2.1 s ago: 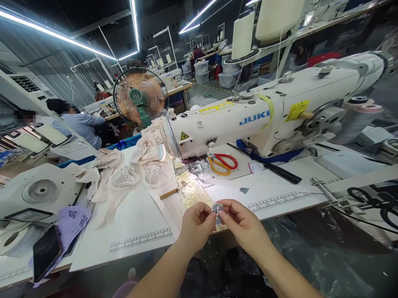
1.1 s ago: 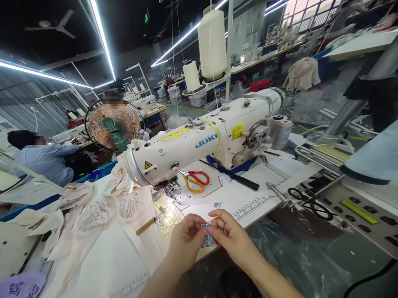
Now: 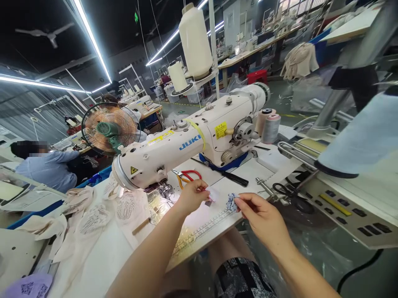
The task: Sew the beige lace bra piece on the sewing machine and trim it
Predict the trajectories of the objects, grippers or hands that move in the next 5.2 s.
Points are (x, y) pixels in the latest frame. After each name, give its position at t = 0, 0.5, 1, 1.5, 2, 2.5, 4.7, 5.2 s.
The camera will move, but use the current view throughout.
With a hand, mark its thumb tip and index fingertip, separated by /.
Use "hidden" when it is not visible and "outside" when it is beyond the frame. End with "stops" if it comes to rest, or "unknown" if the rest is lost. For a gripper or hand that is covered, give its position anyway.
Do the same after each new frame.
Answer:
small blue patterned packet: (232, 203) (201, 220) (197, 226) (194, 230) (196, 231) (193, 232) outside hidden
small clear zip pouch: (210, 197) (194, 223) (188, 228) (189, 229) (189, 230) (190, 231) outside outside
left hand: (209, 192)/(208, 190) (196, 220)/(193, 217) (186, 220)/(185, 220) (187, 219)/(185, 220) (185, 217)/(184, 219) (188, 217)/(186, 220) outside outside
right hand: (234, 200)/(233, 201) (202, 215)/(204, 217) (198, 221)/(202, 225) (196, 228)/(200, 228) (197, 227)/(203, 229) (196, 229)/(203, 231) unknown

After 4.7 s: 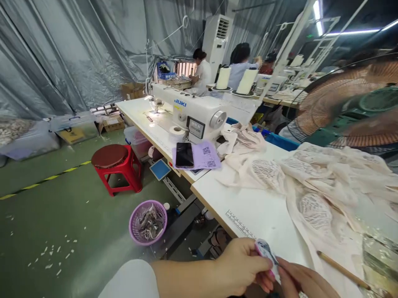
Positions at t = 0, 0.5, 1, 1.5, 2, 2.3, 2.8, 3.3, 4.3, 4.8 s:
small clear zip pouch: (268, 257) (190, 208) (179, 203) (205, 216) (202, 220) (200, 223) (197, 227) (195, 229) hidden hidden
black plastic drawer: hidden hidden hidden (206, 241) (204, 238) (202, 235) (203, 239) (198, 235) (198, 235) (206, 235)
folded white paper slip: hidden hidden hidden hidden hidden hidden hidden hidden (213, 228) (256, 222)
left hand: (285, 262)/(273, 265) (192, 203)/(191, 211) (183, 199)/(180, 201) (203, 217)/(205, 212) (204, 217)/(203, 217) (203, 250)/(205, 222) (187, 241)/(197, 230) (187, 240)/(195, 231) (184, 247)/(194, 232) (197, 245)/(207, 220)

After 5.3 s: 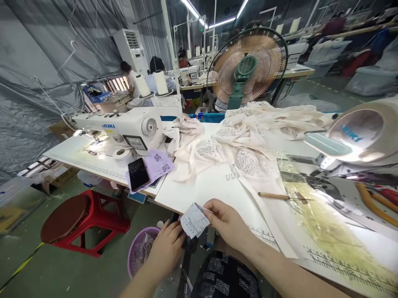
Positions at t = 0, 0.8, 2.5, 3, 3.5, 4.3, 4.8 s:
black plastic drawer: (190, 238) (188, 240) (188, 240) (189, 234) (179, 225) (180, 249) (185, 252)
folded white paper slip: (195, 221) (185, 215) (182, 256) (187, 231) (185, 224) hidden hidden
left hand: (183, 244)/(188, 235) (173, 229)/(179, 226) (184, 277)/(185, 267) (181, 236)/(182, 230) (189, 261)/(186, 238) (171, 278)/(173, 265) (174, 281)/(174, 260)
right hand: (204, 209)/(203, 215) (214, 196)/(210, 188) (191, 241)/(190, 242) (190, 263)/(181, 245) (188, 277)/(185, 237) (183, 246)/(184, 223) unknown

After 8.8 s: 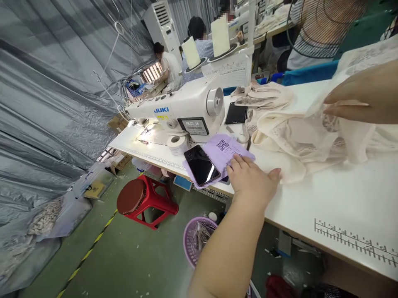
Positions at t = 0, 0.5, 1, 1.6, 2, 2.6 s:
left hand: (278, 168)/(244, 157) (275, 169)/(245, 157) (289, 163)/(265, 139) unknown

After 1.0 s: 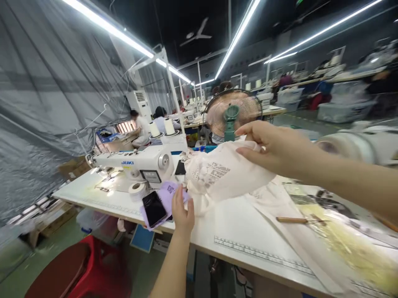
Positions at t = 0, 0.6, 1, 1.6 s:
beige lace bra piece: (218, 172) outside hidden hidden
left hand: (191, 199)/(184, 186) outside unknown

